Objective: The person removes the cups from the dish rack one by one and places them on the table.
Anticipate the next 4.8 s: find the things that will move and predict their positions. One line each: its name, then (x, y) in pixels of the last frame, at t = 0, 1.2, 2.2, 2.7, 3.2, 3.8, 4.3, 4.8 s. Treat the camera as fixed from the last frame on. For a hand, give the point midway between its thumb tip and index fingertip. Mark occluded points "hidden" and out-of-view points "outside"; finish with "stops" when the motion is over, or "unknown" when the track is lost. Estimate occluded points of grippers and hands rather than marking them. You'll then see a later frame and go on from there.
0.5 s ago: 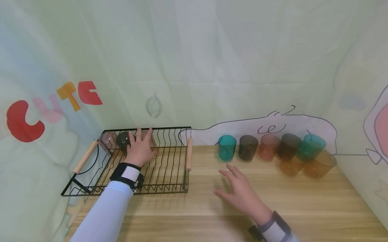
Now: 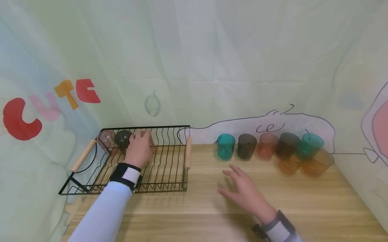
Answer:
translucent pink cup: (147, 140) (169, 131) (217, 150) (224, 156) (225, 165) (234, 164) (265, 158) (267, 161)
left hand: (145, 139) (156, 130) (202, 152) (212, 164) (216, 174) (214, 166) (183, 150) (172, 153)
right hand: (213, 178) (228, 161) (221, 160) (223, 158) (220, 164) (230, 162) (257, 158) (262, 161)

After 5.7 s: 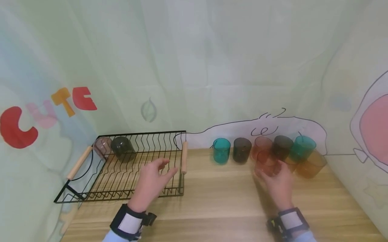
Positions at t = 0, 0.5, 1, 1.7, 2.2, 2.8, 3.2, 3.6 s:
translucent dark gray cup: (123, 148) (123, 148) (123, 148) hidden hidden (126, 150) (126, 152) (131, 147)
left hand: (168, 163) (159, 161) (135, 140) (132, 141) (132, 142) (123, 144) (122, 146) (125, 143)
right hand: (261, 164) (261, 165) (254, 158) (208, 181) (208, 181) (211, 179) (214, 177) (218, 173)

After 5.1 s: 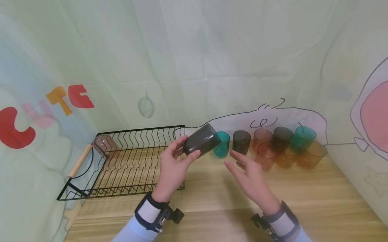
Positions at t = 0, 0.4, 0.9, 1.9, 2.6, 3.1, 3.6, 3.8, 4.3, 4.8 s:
translucent dark gray cup: (202, 141) (214, 151) (218, 157) (219, 161) (238, 156) (241, 157) (242, 157) (243, 157) stops
left hand: (186, 144) (198, 152) (207, 161) (210, 165) (193, 152) (188, 154) (188, 155) (187, 155) (179, 154) (149, 140)
right hand: (220, 156) (218, 155) (214, 157) (214, 160) (230, 155) (233, 157) (234, 156) (235, 156) (235, 157) (240, 158)

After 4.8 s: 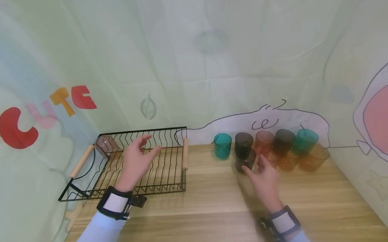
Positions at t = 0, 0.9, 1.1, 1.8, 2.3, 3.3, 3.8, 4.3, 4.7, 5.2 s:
translucent pink cup: (107, 146) hidden hidden (109, 146) (108, 147) (115, 142) (132, 133) (160, 138) (186, 142) (213, 155)
left hand: (150, 140) (119, 141) (117, 136) (115, 140) (112, 145) (108, 140) (124, 133) (147, 139) (168, 146) (192, 157)
right hand: (242, 159) (207, 180) (207, 184) (207, 184) (208, 182) (225, 165) (226, 162) (227, 162) (223, 161) (218, 159)

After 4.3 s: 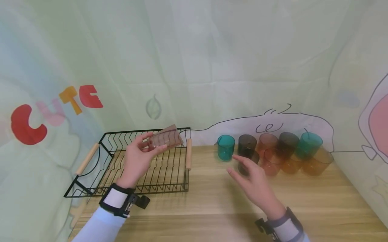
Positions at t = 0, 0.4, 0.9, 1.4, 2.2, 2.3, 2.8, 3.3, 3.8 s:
translucent pink cup: (164, 138) (187, 143) (210, 155) (214, 159) (218, 165) (218, 166) (225, 162) stops
left hand: (153, 139) (171, 145) (192, 156) (201, 163) (208, 169) (208, 170) (200, 164) (191, 161) (189, 162)
right hand: (223, 161) (219, 161) (215, 159) (215, 160) (213, 164) (213, 165) (220, 162) stops

